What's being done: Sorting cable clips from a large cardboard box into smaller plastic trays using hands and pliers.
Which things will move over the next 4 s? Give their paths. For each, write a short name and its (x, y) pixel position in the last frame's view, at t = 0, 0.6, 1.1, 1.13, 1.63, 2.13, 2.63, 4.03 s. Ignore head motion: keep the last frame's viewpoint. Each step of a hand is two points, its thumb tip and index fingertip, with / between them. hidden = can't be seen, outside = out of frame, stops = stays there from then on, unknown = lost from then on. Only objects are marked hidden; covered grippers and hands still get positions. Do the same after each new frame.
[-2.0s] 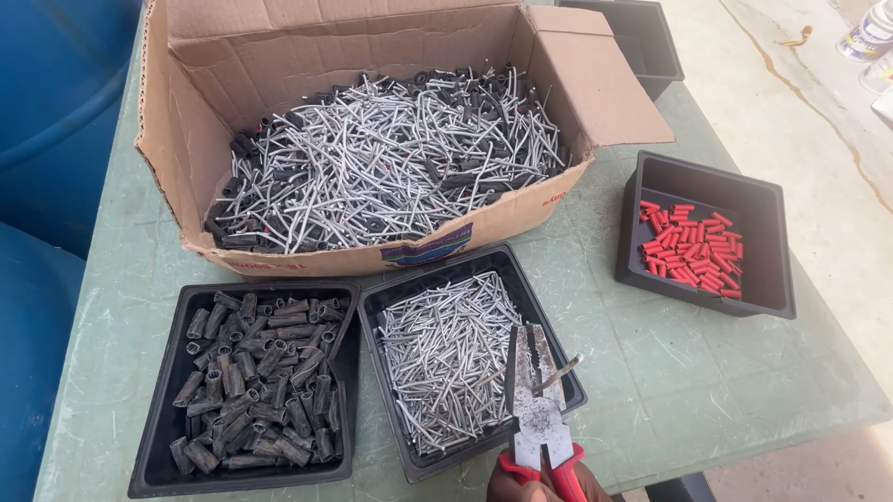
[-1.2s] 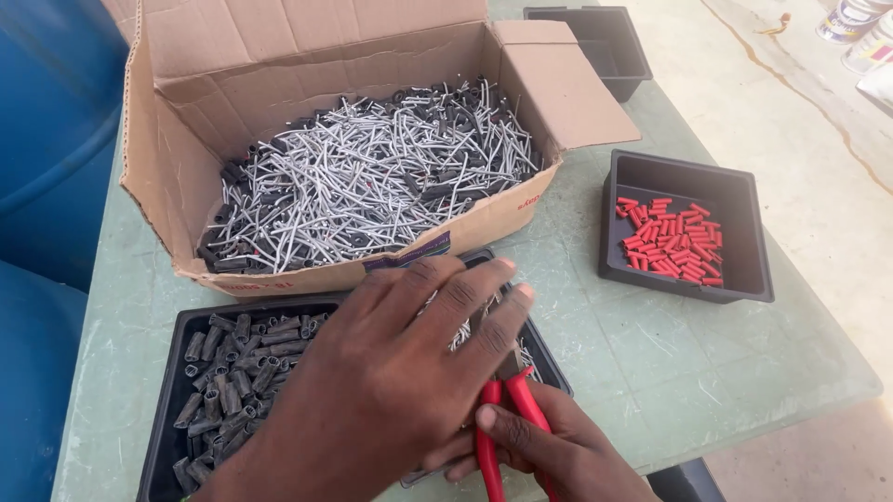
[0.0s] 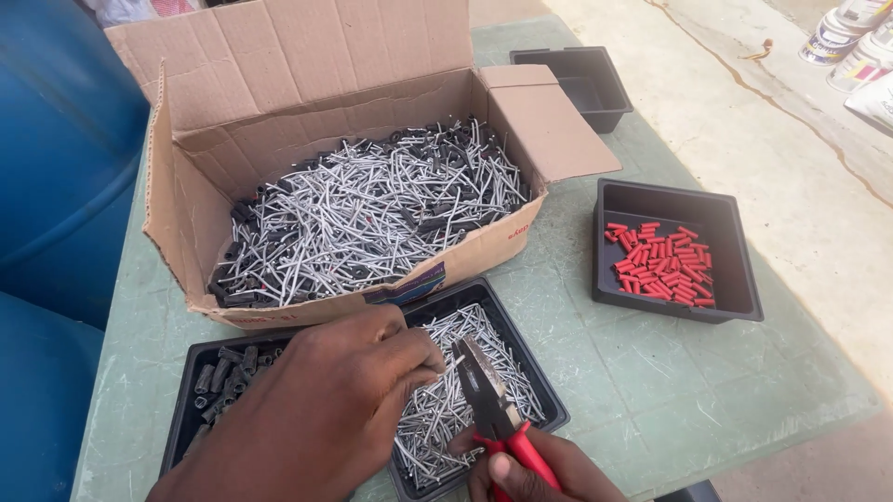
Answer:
red-handled pliers: (494, 416) (513, 391) (538, 387) (539, 384) (567, 380) (544, 368) (531, 372) (514, 414)
left hand: (417, 377)/(421, 379) (394, 343)/(413, 363) (367, 295)/(406, 276) (357, 280)/(398, 259) (220, 225)/(253, 201) (231, 235)/(250, 224) (255, 225)/(264, 227) (488, 400)/(456, 400)
right hand: (489, 458)/(452, 452) (518, 439)/(465, 418) (563, 451)/(488, 424) (565, 453)/(491, 423) (592, 463)/(519, 409) (560, 393)/(503, 396) (549, 408)/(495, 400) (530, 468)/(472, 427)

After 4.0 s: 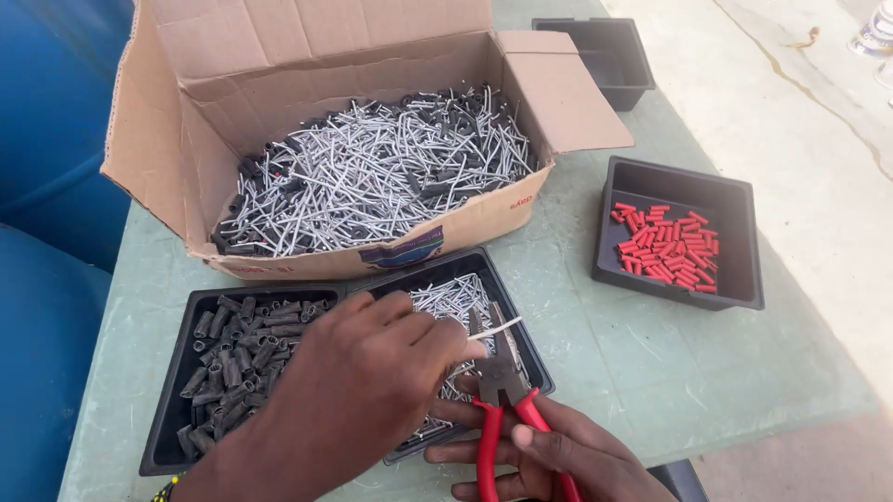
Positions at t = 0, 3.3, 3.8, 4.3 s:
red-handled pliers: (501, 376) hidden (481, 328) (512, 343)
short grey metal wire: (493, 330) hidden (480, 298) hidden

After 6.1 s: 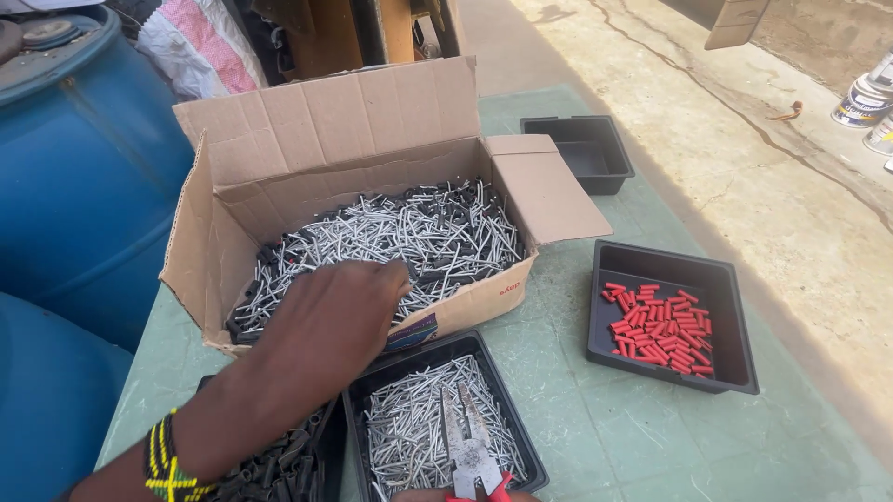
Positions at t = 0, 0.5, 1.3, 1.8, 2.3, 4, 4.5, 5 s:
red-handled pliers: hidden hidden (514, 438) (483, 468) (488, 458) (432, 423) (444, 433) (481, 401)
short grey metal wire: hidden hidden (484, 370) (446, 434) (421, 432) hidden (441, 399) (468, 373)
left hand: (358, 294)/(376, 310) (444, 189)/(439, 204) (415, 415)/(438, 384) (350, 467)/(386, 441) (370, 461)/(363, 467) unknown

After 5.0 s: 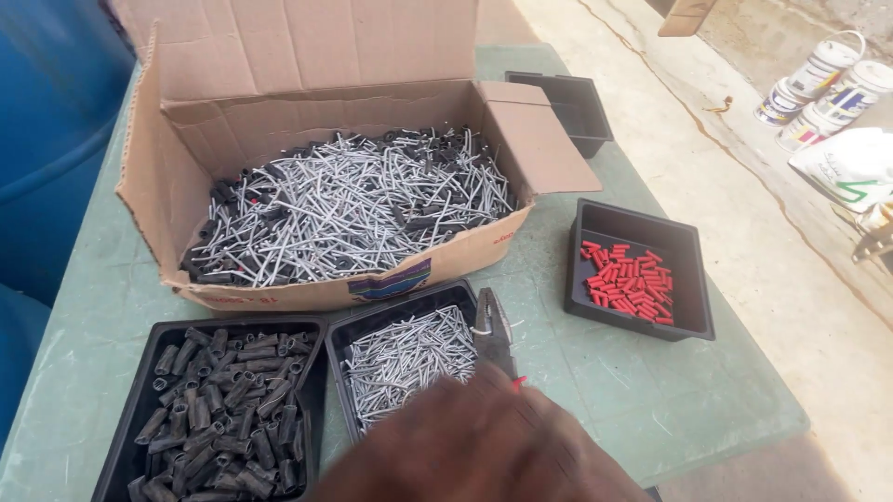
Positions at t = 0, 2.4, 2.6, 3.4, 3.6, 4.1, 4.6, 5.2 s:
red-handled pliers: (495, 357) hidden (523, 411) (510, 378) (525, 374) (564, 362) (569, 371) (568, 363)
left hand: (527, 384)/(535, 383) (410, 332)/(446, 334) (394, 333)/(416, 371) (366, 331)/(397, 322) (401, 339)/(394, 355) (337, 242)/(362, 246) (375, 194)/(361, 173) (328, 177)/(333, 178)

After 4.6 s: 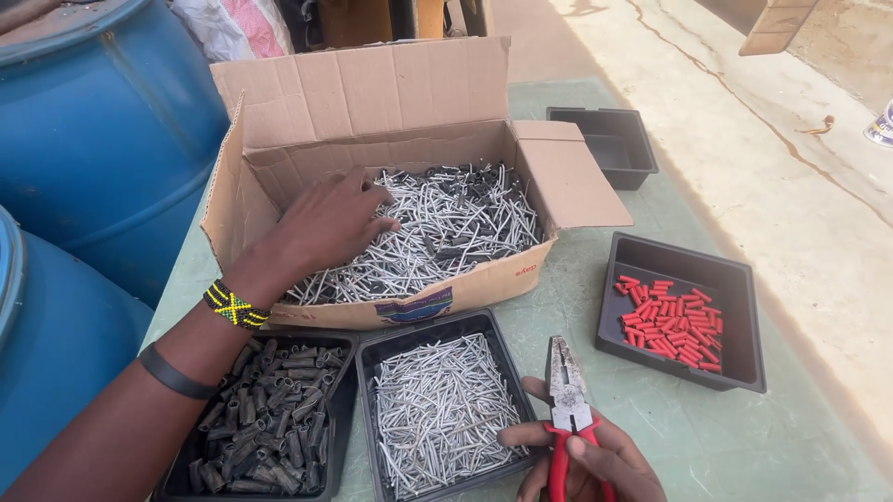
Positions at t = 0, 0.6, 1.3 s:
left hand: (397, 226)/(388, 207) (353, 212)/(358, 213) (339, 208)/(334, 183)

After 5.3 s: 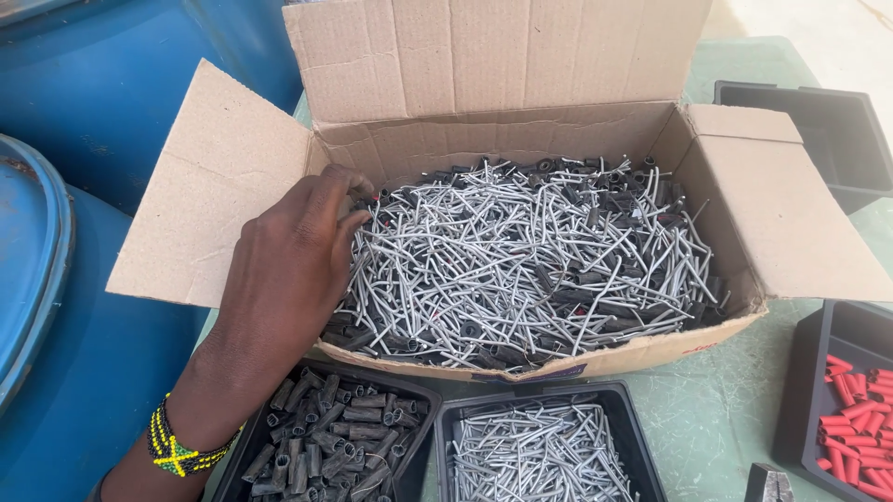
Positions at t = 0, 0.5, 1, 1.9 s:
short grey metal wire: hidden hidden (589, 476) outside
left hand: (363, 219)/(364, 197) (371, 256)/(367, 254) (533, 490)/(516, 474) outside

